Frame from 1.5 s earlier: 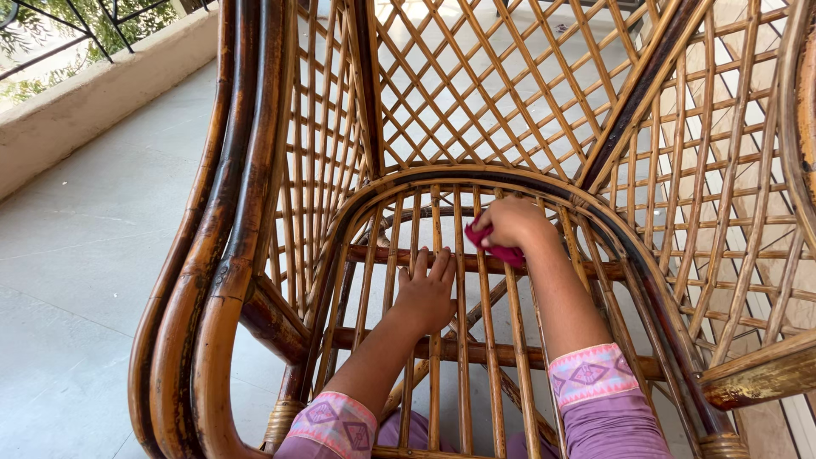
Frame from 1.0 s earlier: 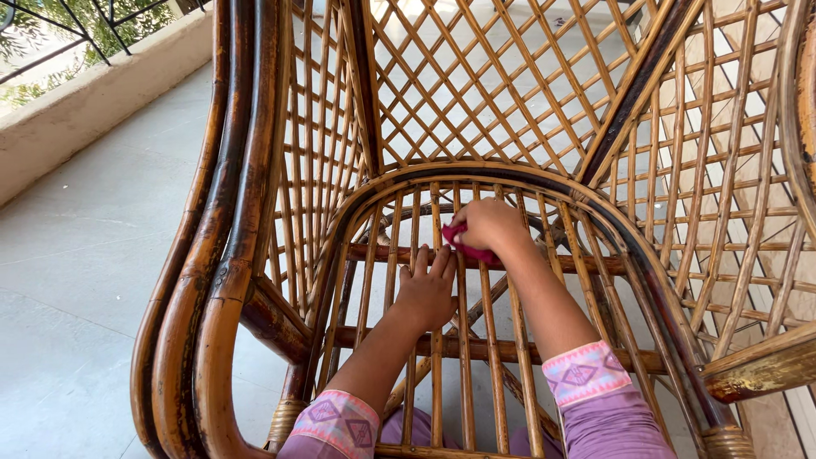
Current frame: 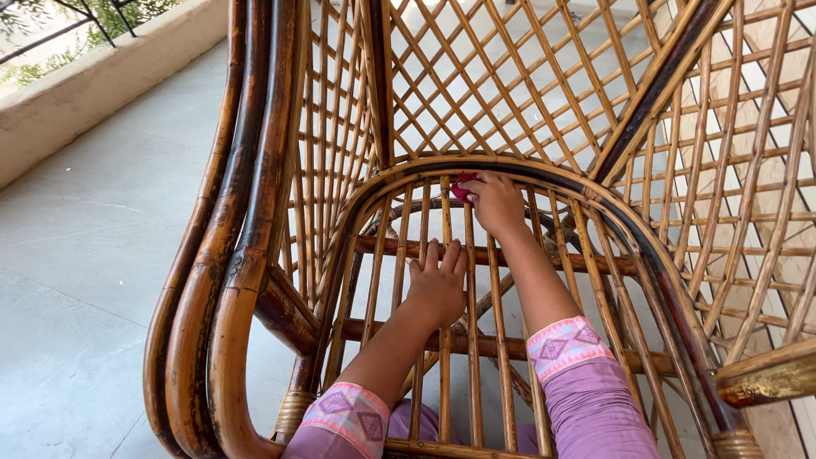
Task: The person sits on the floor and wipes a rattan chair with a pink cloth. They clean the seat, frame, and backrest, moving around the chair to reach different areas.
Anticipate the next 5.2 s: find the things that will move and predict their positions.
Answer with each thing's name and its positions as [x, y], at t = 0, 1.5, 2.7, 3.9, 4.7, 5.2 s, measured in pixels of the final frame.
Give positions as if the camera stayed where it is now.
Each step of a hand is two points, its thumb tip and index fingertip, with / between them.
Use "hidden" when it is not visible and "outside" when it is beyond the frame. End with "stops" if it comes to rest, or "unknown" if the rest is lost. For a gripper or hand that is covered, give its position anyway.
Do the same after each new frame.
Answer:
pink cloth: [464, 187] [469, 225] [463, 187] [477, 256] [480, 306] [471, 259]
left hand: [458, 292]/[459, 248] [466, 287]/[468, 241] [456, 288]/[466, 242] [474, 292]/[465, 229] [470, 337]/[451, 298] outside
right hand: [473, 196]/[460, 185] [476, 237]/[466, 228] [473, 194]/[460, 184] [491, 272]/[476, 257] [495, 313]/[477, 301] [482, 270]/[470, 257]

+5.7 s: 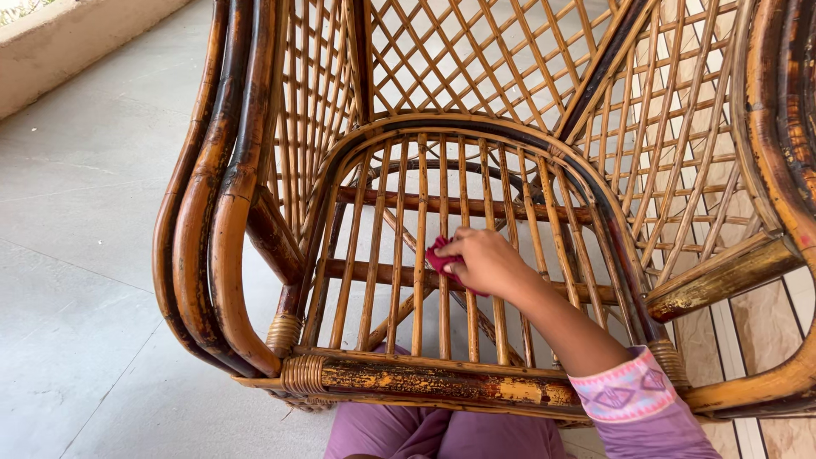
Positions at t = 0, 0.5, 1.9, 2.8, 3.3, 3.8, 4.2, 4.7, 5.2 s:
pink cloth: [445, 259] [462, 319] [461, 293] [424, 341] [427, 264] [427, 324] [422, 249] [399, 329] [415, 239]
left hand: outside outside outside [427, 182]/[424, 161] [407, 202]/[393, 176] [411, 202]/[398, 178] [412, 204]/[400, 179] [414, 206]/[400, 180] [405, 187]/[404, 183]
right hand: [459, 268]/[442, 252] [481, 338]/[462, 320] [479, 310]/[460, 296] [442, 358]/[423, 343] [450, 284]/[430, 265] [449, 341]/[426, 328] [435, 261]/[421, 247] [422, 341]/[400, 332] [426, 256]/[412, 240]

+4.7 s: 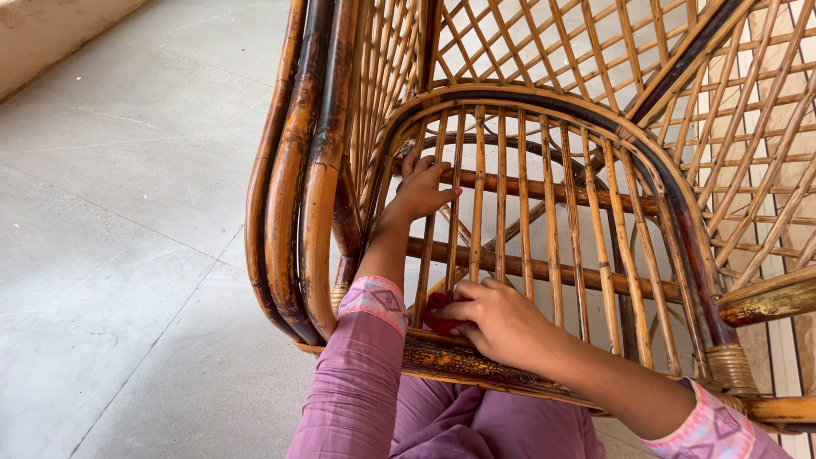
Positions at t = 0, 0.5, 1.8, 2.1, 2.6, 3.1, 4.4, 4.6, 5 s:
pink cloth: [442, 314] [466, 225] [454, 227] [450, 255] [457, 188] [462, 171] [460, 145] [457, 155] [451, 186]
left hand: [458, 194]/[446, 165] [450, 174]/[447, 170] [437, 185]/[443, 171] [434, 188]/[440, 171] [436, 186]/[440, 171] [454, 192]/[441, 167] [458, 195]/[440, 164] [461, 205]/[441, 174] [467, 273]/[453, 220]
right hand: [464, 328]/[443, 317] [474, 243]/[461, 226] [468, 240]/[451, 225] [469, 273]/[452, 256] [468, 206]/[453, 187] [465, 184]/[454, 164] [470, 157]/[456, 146] [470, 169]/[455, 156] [451, 190]/[439, 177]

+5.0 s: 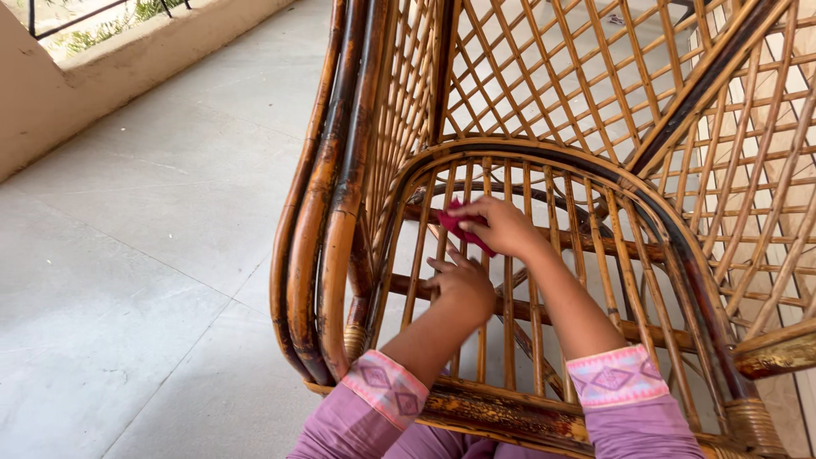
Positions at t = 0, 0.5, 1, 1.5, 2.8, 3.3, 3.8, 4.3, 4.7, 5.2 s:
pink cloth: [462, 224] [432, 184] [431, 173] [424, 223] [401, 324] [417, 248] [414, 347] [422, 340] [421, 342] [403, 296]
left hand: [477, 307]/[463, 256] [477, 321]/[466, 271] [469, 338]/[463, 284] [461, 346]/[464, 288] [438, 385]/[429, 374] [433, 382]/[422, 376] [417, 268]/[420, 264] [405, 268]/[402, 257] [405, 261]/[405, 254] [427, 344]/[424, 333]
right hand: [461, 228]/[451, 215] [435, 194]/[427, 185] [437, 183]/[428, 175] [426, 236]/[418, 223] [426, 344]/[399, 335] [430, 260]/[415, 246] [433, 348]/[412, 339] [431, 349]/[413, 343] [430, 349]/[413, 341] [413, 318]/[393, 304]

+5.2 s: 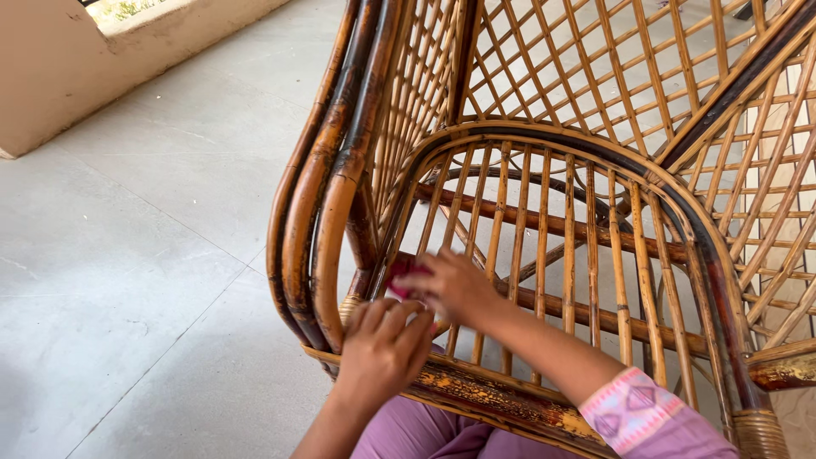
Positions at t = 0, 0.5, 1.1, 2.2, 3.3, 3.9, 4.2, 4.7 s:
pink cloth: [408, 278] [435, 335] [544, 401] [531, 382] [517, 402] [508, 390] [462, 372] [360, 342]
rattan chair: [533, 247] [533, 247] [525, 252] [521, 240] [507, 237] stops
left hand: [427, 324]/[425, 312] [421, 337]/[401, 293] [418, 329]/[415, 328] [421, 321]/[407, 326] [329, 424]/[311, 396] [287, 319]/[274, 290] [291, 324]/[280, 291] [295, 343]/[271, 304]
right hand: [417, 301]/[398, 286] [439, 341]/[433, 323] [537, 410]/[555, 384] [524, 391]/[530, 349] [499, 426]/[515, 369] [484, 404]/[510, 357] [439, 387]/[467, 341] [348, 363]/[365, 312]

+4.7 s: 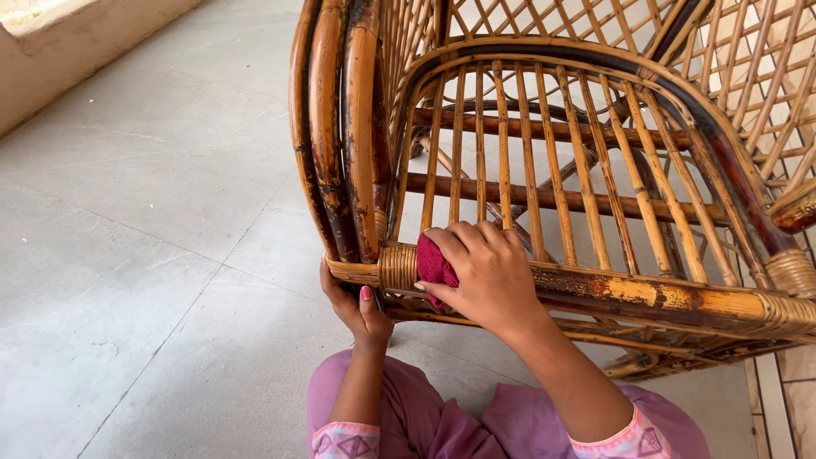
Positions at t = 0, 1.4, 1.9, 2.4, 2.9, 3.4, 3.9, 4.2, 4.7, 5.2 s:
pink cloth: [435, 265] [398, 261] [401, 249] [396, 295] [332, 262] [414, 319] [414, 315] [419, 306] [427, 324] [448, 315]
left hand: [363, 285]/[326, 255] [352, 287]/[342, 262] [347, 287]/[347, 261] [316, 292]/[350, 258] [300, 297]/[323, 269] [316, 283]/[349, 266] [326, 284]/[353, 270] [330, 283]/[352, 273] [333, 285]/[349, 271] [382, 301]/[350, 279]
right hand: [425, 291]/[435, 233] [378, 287]/[395, 226] [384, 259]/[400, 229] [388, 312]/[373, 295] [306, 288]/[295, 261] [391, 340]/[375, 323] [398, 341]/[382, 329] [399, 331]/[381, 322] [414, 353]/[394, 349] [425, 342]/[412, 331]

